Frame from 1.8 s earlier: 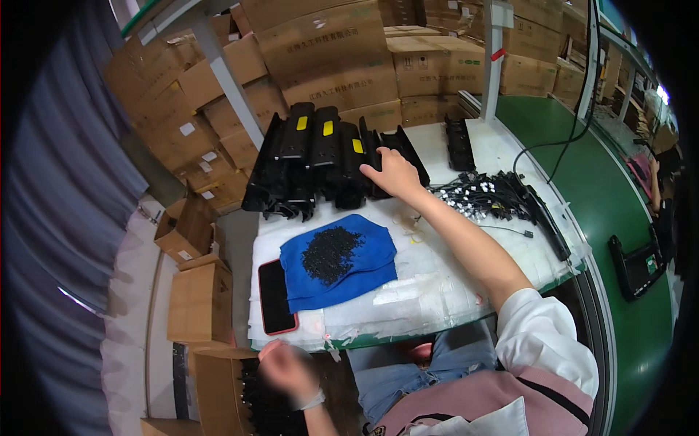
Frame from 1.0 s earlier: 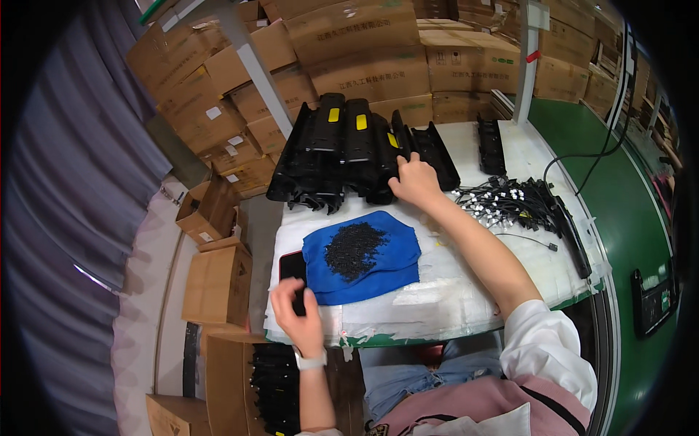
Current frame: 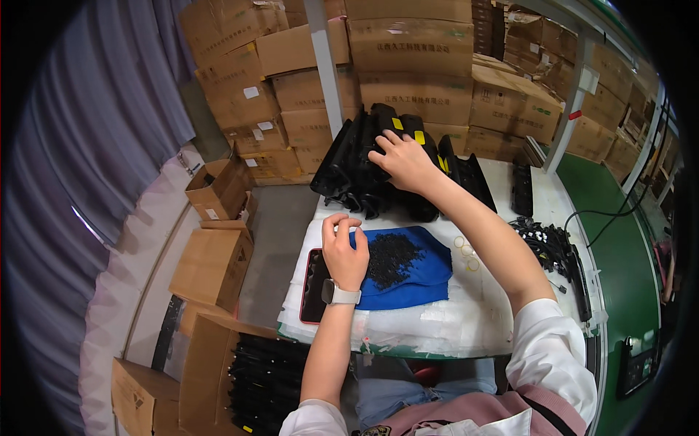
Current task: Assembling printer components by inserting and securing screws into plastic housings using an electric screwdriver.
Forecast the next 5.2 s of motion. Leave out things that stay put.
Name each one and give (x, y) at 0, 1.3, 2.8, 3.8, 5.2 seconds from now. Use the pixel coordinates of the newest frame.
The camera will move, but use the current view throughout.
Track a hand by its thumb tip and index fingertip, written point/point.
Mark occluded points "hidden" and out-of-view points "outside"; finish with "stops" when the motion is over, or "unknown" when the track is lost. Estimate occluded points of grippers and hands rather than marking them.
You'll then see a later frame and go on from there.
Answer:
black plastic housing: (384, 133) (448, 177) (496, 315) (500, 326) (500, 326)
black plastic housing: hidden (447, 143) (493, 286) stops
black electric screwdriver: (580, 283) (580, 283) (580, 283) (580, 272) (601, 319)
left hand: (359, 230)/(357, 225) (352, 226)/(309, 196) (454, 342)/(458, 323) (386, 249)/(377, 253) (514, 356)/(513, 348)
right hand: (393, 171)/(379, 158) (510, 202)/(512, 184) (517, 331)/(530, 296) (573, 284)/(583, 273) (623, 324)/(614, 301)

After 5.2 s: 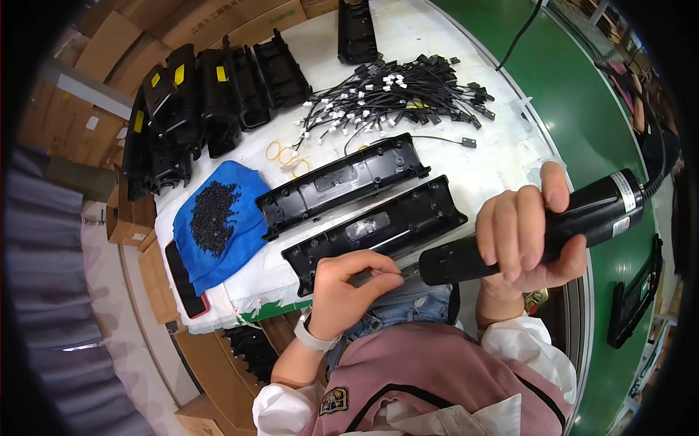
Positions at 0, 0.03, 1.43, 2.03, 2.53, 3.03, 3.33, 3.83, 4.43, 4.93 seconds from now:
black electric screwdriver: (535, 232) (539, 231) (578, 251) (356, 56) (292, 57) (296, 77) (292, 82) (291, 71) (270, 85) (289, 98)
thin black cable with switch: (424, 136) (424, 136) (357, 144) (361, 156) hidden hidden hidden hidden hidden hidden
left hand: (399, 285)/(394, 274) (401, 285)/(395, 271) (312, 173)/(309, 167) (327, 185)/(321, 181) (329, 191)/(325, 187) (327, 191)/(324, 188) (327, 190)/(324, 187) (255, 188)/(251, 186) (228, 194)/(228, 193) (283, 196)/(291, 186)
right hand: (591, 256)/(562, 194) (598, 246)/(568, 190) (609, 274)/(593, 226) (390, 96)/(340, 42) (268, 104)/(272, 84) (272, 125)/(274, 103) (267, 137)/(273, 119) (288, 112)/(283, 93) (277, 130)/(270, 102) (457, 18)/outside

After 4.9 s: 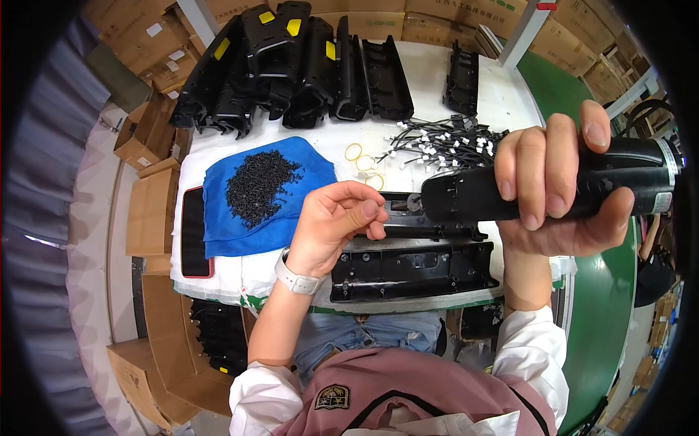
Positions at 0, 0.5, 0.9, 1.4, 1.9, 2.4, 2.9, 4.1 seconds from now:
black electric screwdriver: (552, 183) (536, 190) (527, 157) (517, 163) (465, 122) (486, 139) (477, 146) (456, 122)
left hand: (371, 204)/(377, 197) (376, 213)/(383, 213) (385, 226)/(385, 220) (377, 216)/(379, 217) (352, 191)/(354, 191) (384, 222)/(388, 208) (384, 225)/(386, 217) (360, 211)/(362, 204)
right hand: (631, 211)/(591, 122) (611, 232)/(564, 138) (577, 133)/(520, 89) (574, 142)/(519, 91) (431, 120)/(417, 101) (512, 123)/(474, 91) (512, 143)/(459, 109) (422, 121)/(409, 104)

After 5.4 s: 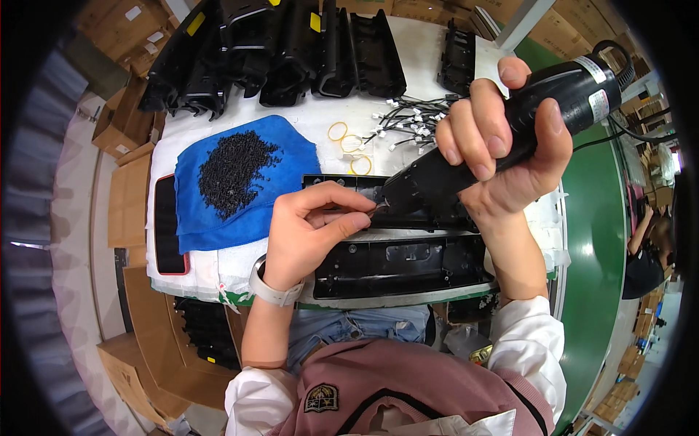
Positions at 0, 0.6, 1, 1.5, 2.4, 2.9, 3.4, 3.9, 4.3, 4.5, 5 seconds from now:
black electric screwdriver: (502, 133) (518, 150) (614, 119) (643, 159) (643, 176) (618, 180) (584, 185) (540, 192) (515, 191) (491, 186) (526, 216)
thin black cable with switch: hidden hidden hidden hidden (501, 159) (477, 295) (474, 294) (482, 294) (482, 296) (482, 294) (482, 302)
left hand: (363, 220)/(368, 204) (360, 213)/(359, 198) (375, 157)/(369, 128) (435, 98)/(431, 90) (394, 112)/(393, 92) (397, 251)/(396, 243) (404, 255)/(398, 251) (399, 260)/(391, 256) (400, 259)/(394, 253) (398, 257)/(394, 251) (376, 242)/(375, 237)
right hand: (555, 99)/(518, 65) (577, 126)/(536, 77) (653, 115)/(658, 120) unknown

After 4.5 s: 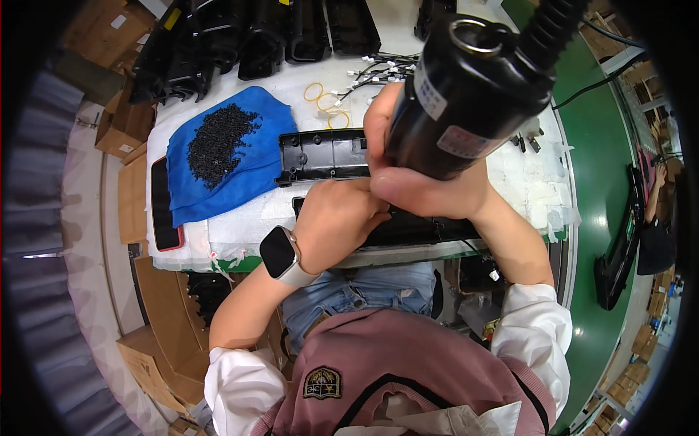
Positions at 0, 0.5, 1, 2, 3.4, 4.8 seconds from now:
black electric screwdriver: (453, 109) (497, 133) (527, 123) (556, 146) (520, 134) (473, 112)
left hand: (384, 213)/(380, 207) (356, 196)/(355, 191) (230, 137)/(222, 139) (369, 200)/(372, 190) (357, 216)/(353, 200) (372, 254)/(368, 222)
right hand: (373, 188)/(379, 139) (441, 194)/(430, 119) (507, 176)/(475, 103) (650, 183)/(605, 76) (608, 121)/(539, 49) (371, 174)/(388, 121)

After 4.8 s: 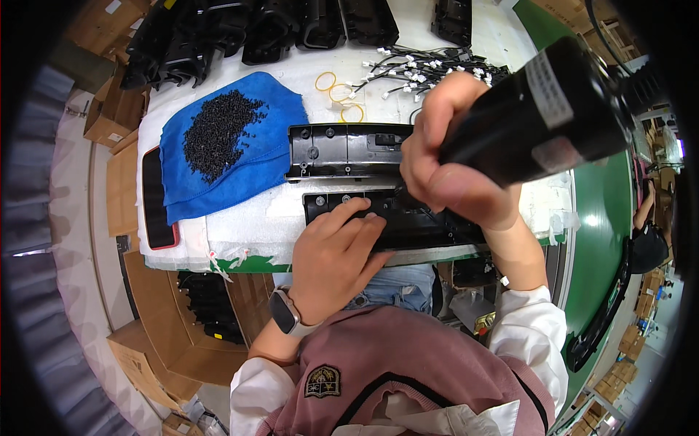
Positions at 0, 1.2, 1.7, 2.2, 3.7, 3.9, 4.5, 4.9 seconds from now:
black plastic housing: (399, 221) (407, 155) (403, 215) (131, 269) hidden hidden hidden hidden
black plastic housing: (366, 152) (415, 138) (413, 191) (131, 260) hidden hidden hidden hidden
black plastic housing: (320, 22) (320, 22) (320, 22) (320, 22) (320, 22) (320, 22) outside outside
black electric screwdriver: (513, 125) (561, 163) (554, 151) (555, 164) stops
thin black cable with switch: hidden hidden (470, 261) (57, 311) hidden hidden hidden hidden
left hand: (384, 254)/(382, 222) (369, 153)/(370, 119) (360, 206)/(381, 182) (149, 280)/(146, 255) (210, 281)/(213, 275) (157, 275)/(158, 268) (205, 69)/(193, 56) (224, 93)/(220, 88)
right hand: (419, 182)/(430, 125) (554, 145)/(564, 133) (541, 151)/(561, 136) (457, 164)/(457, 145) (229, 262)/(216, 256) (229, 271)/(218, 266) (312, 7)/outside (342, 9)/(355, 3)

